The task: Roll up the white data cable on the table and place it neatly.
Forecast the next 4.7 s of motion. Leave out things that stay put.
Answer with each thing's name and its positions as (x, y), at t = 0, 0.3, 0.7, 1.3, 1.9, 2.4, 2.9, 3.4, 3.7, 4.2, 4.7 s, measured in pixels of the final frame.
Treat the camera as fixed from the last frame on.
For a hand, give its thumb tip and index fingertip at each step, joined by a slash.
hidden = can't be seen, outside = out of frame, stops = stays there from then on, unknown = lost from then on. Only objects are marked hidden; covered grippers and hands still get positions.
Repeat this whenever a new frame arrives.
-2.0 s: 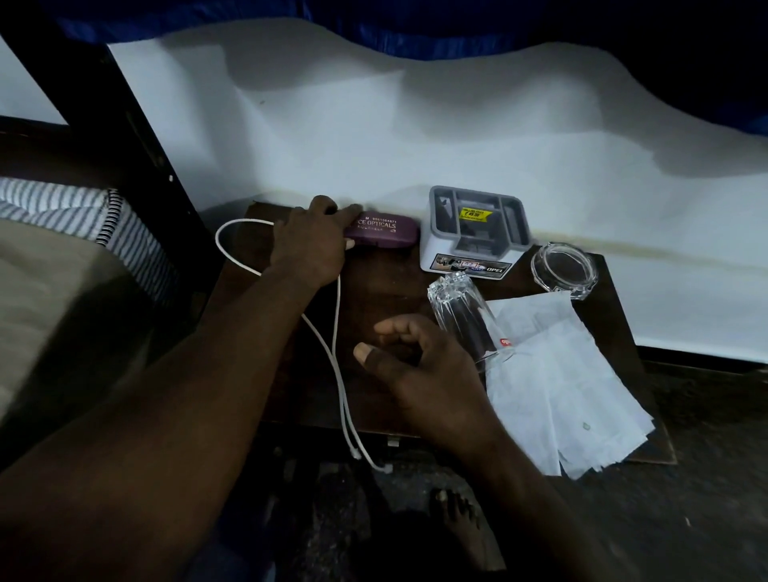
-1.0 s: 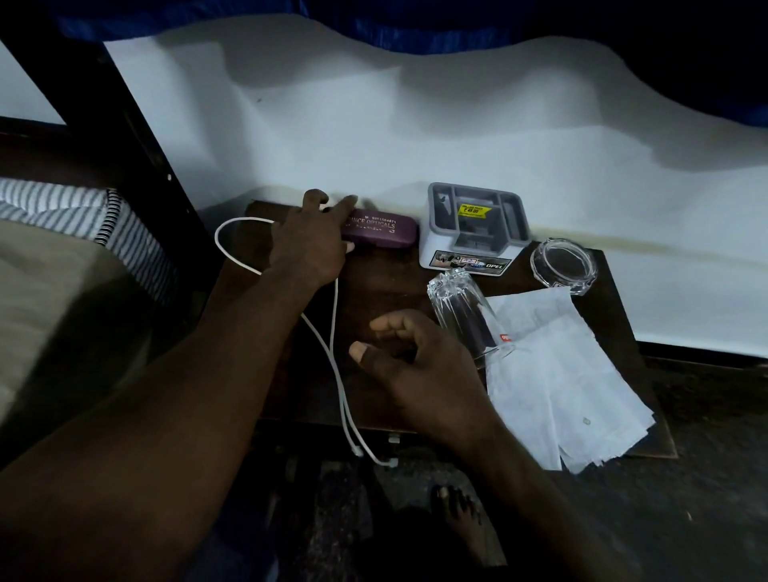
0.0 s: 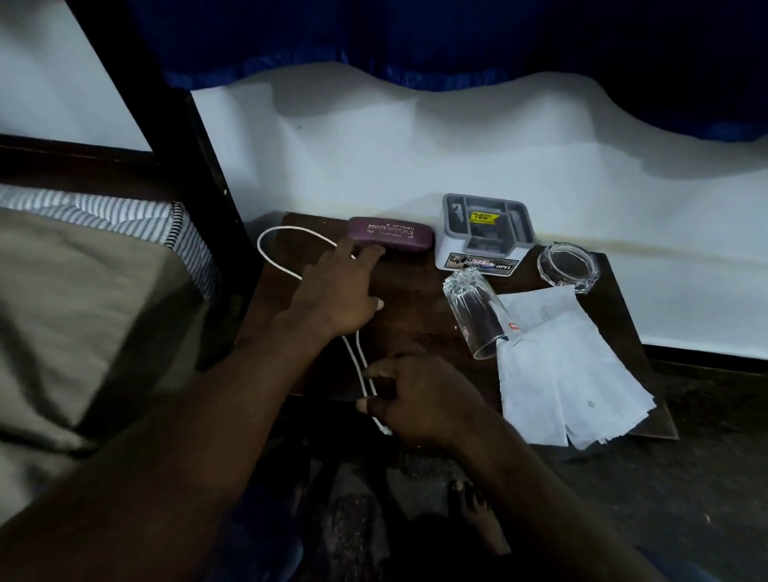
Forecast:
white data cable: (300, 277) (300, 277) (328, 355) (340, 313) (377, 258) (408, 268) (429, 297) (390, 300) (400, 275) (406, 297) (401, 292)
left hand: (382, 305)/(380, 246) (385, 348)/(391, 297) (369, 403)/(383, 354) (356, 362)/(368, 355) (395, 263)/(392, 255) (409, 273)/(427, 252) (399, 304)/(425, 303) (395, 296)/(418, 274) (415, 314)/(401, 333) (419, 313)/(413, 310) (404, 284)/(407, 280)
right hand: (355, 403)/(360, 370) (350, 419)/(359, 375) (358, 452)/(363, 408) (361, 420)/(377, 403) (425, 318)/(420, 304) (427, 299)/(403, 298) (437, 304)/(421, 277) (401, 313)/(410, 277) (435, 267)/(466, 253) (429, 294)/(413, 276) (416, 304)/(394, 292)

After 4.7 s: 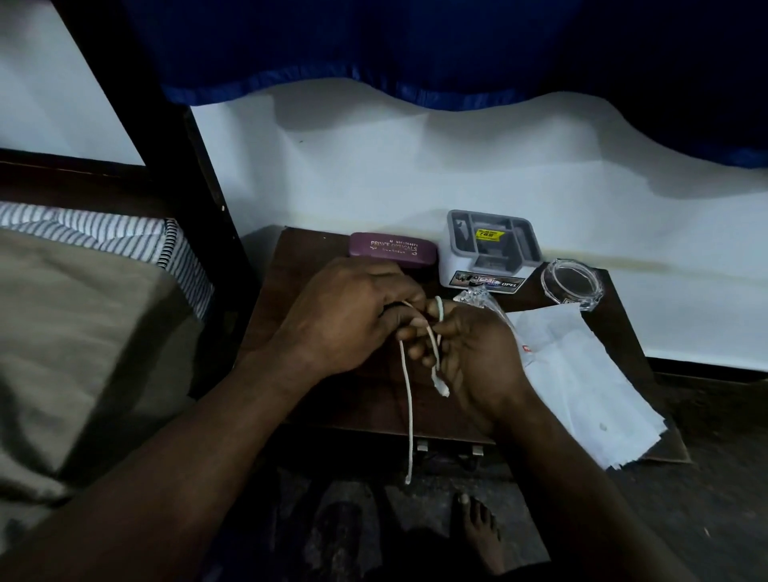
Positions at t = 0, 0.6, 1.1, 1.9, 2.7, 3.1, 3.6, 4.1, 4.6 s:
white data cable: (428, 330) (404, 351) (400, 341) (460, 316) (426, 331) (406, 334) (425, 313) (451, 321) (448, 311)
left hand: (418, 310)/(422, 306) (423, 303)/(413, 316) (418, 281)/(419, 307) (446, 350)/(449, 365) (415, 311)/(416, 303) (422, 290)/(420, 301) (419, 285)/(429, 320) (429, 288)/(433, 311) (422, 303)/(434, 331)
right hand: (429, 330)/(407, 319) (434, 282)/(432, 340) (440, 283)/(428, 314) (523, 265)/(516, 268) (424, 299)/(408, 324) (434, 280)/(420, 331) (486, 263)/(472, 286) (485, 264)/(450, 280) (496, 261)/(486, 269)

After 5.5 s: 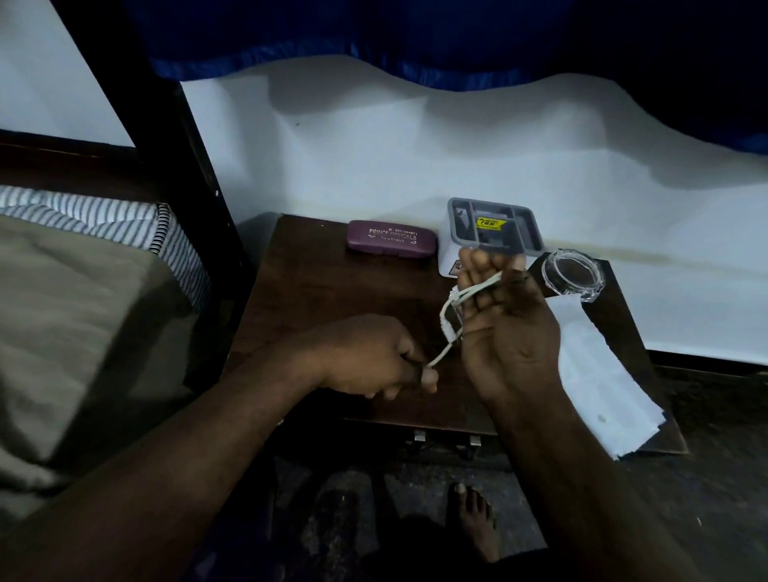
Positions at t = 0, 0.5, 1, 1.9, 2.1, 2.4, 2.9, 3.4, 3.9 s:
white data cable: (462, 296) (471, 294) (452, 315) (415, 331) (422, 316) (435, 307) (428, 291) (402, 264) (379, 245)
left hand: (441, 371)/(439, 384) (434, 370)/(431, 380) (431, 325)/(418, 327) (415, 279)/(416, 287) (417, 268)/(422, 294) (425, 260)/(434, 290) (410, 249)/(414, 284) (375, 238)/(388, 258) (351, 230)/(366, 246)
right hand: (503, 263)/(488, 258) (520, 272)/(517, 268) (474, 272)/(457, 277) (433, 272)/(417, 315) (458, 260)/(447, 301) (477, 254)/(457, 291) (461, 261)/(443, 289) (428, 271)/(401, 299) (390, 322)/(409, 299)

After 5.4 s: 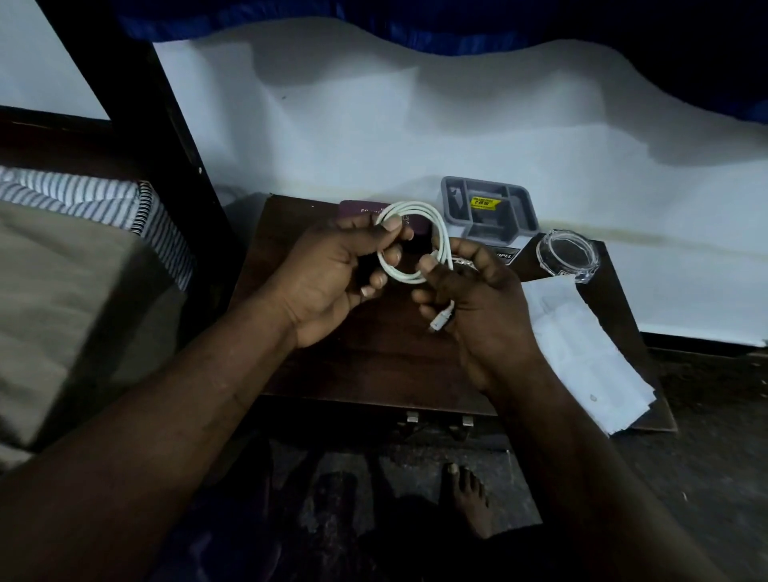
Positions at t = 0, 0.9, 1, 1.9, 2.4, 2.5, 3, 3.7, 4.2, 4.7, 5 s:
white data cable: (413, 242) (387, 216) (389, 217) (414, 232) (407, 237) (412, 242) (420, 248) (405, 236) (396, 273) stops
left hand: (398, 221)/(411, 238) (355, 196)/(371, 216) (358, 199)/(370, 218) (384, 215)/(393, 241) (378, 218)/(391, 244) (385, 224)/(398, 251) (390, 230)/(407, 253) (376, 226)/(396, 243) (396, 243)/(394, 251) (387, 246)/(400, 252) (390, 248)/(401, 246)
right hand: (422, 260)/(433, 248) (438, 260)/(429, 260) (444, 259)/(436, 260) (428, 262)/(423, 255) (432, 238)/(419, 252) (412, 258)/(421, 264) (433, 268)/(419, 247) (410, 265)/(412, 259) (409, 284)/(405, 278) (426, 257)/(419, 261) (416, 266)/(424, 266)

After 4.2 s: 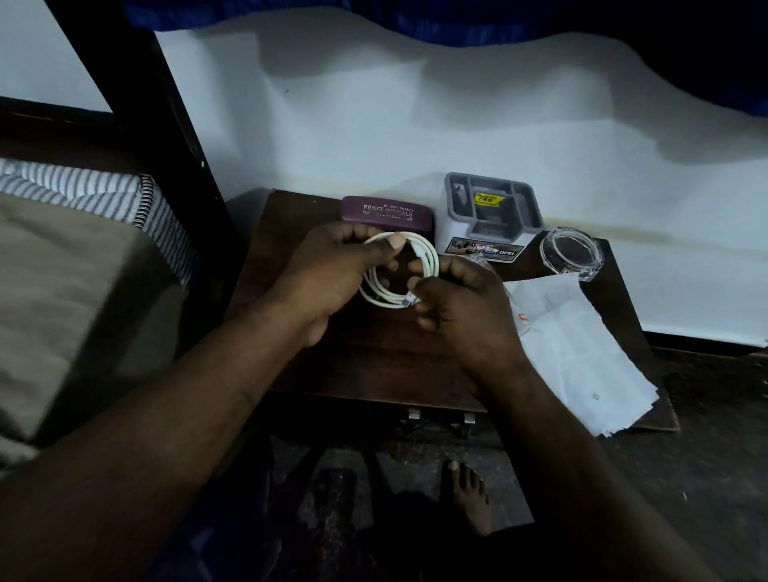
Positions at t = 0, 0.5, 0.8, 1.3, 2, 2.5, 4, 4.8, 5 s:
white data cable: (400, 269) (404, 267) (404, 268) (403, 266) (406, 268) (370, 255) (377, 259) (397, 277) (405, 279)
left hand: (400, 238)/(398, 247) (391, 242)/(404, 248) (394, 244)/(405, 242) (397, 242)/(405, 238) (405, 244)/(412, 245) (348, 208)/(359, 221) (354, 196)/(374, 209) (399, 231)/(402, 242) (399, 240)/(397, 241)
right hand: (413, 281)/(409, 274) (430, 254)/(423, 258) (420, 263)/(428, 262) (421, 259)/(423, 258) (414, 278)/(418, 265) (399, 266)/(410, 255) (399, 268)/(393, 249) (406, 269)/(418, 255) (421, 266)/(434, 251)

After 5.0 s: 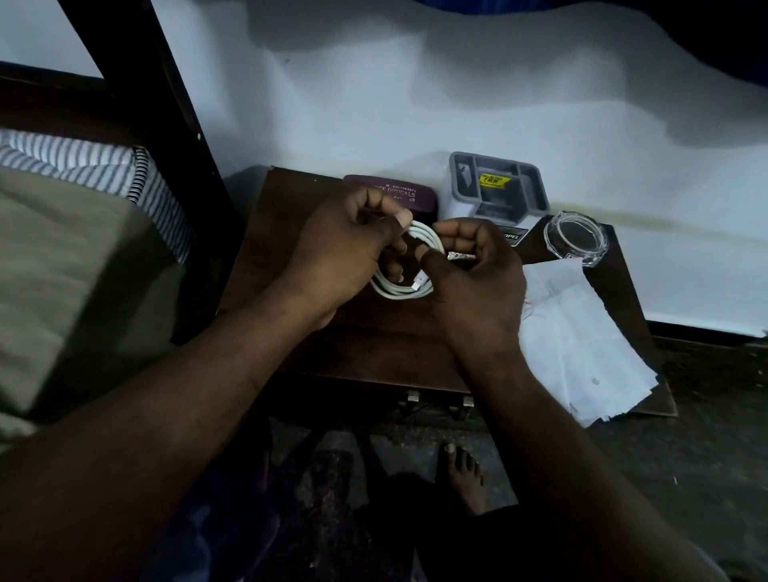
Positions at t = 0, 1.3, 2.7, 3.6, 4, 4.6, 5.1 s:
white data cable: (408, 259) (381, 242) (361, 235) (368, 231) (382, 241) (365, 250) (381, 255)
left hand: (402, 218)/(400, 219) (357, 205)/(364, 198) (355, 180)/(357, 194) (356, 181)/(357, 188) (391, 195)/(388, 202) (362, 203)/(381, 197) (384, 228)/(389, 217)
right hand: (425, 246)/(438, 230) (401, 241)/(409, 229) (380, 233)/(401, 227) (416, 226)/(424, 230) (429, 227)/(429, 220) (386, 229)/(388, 231) (400, 239)/(404, 236)

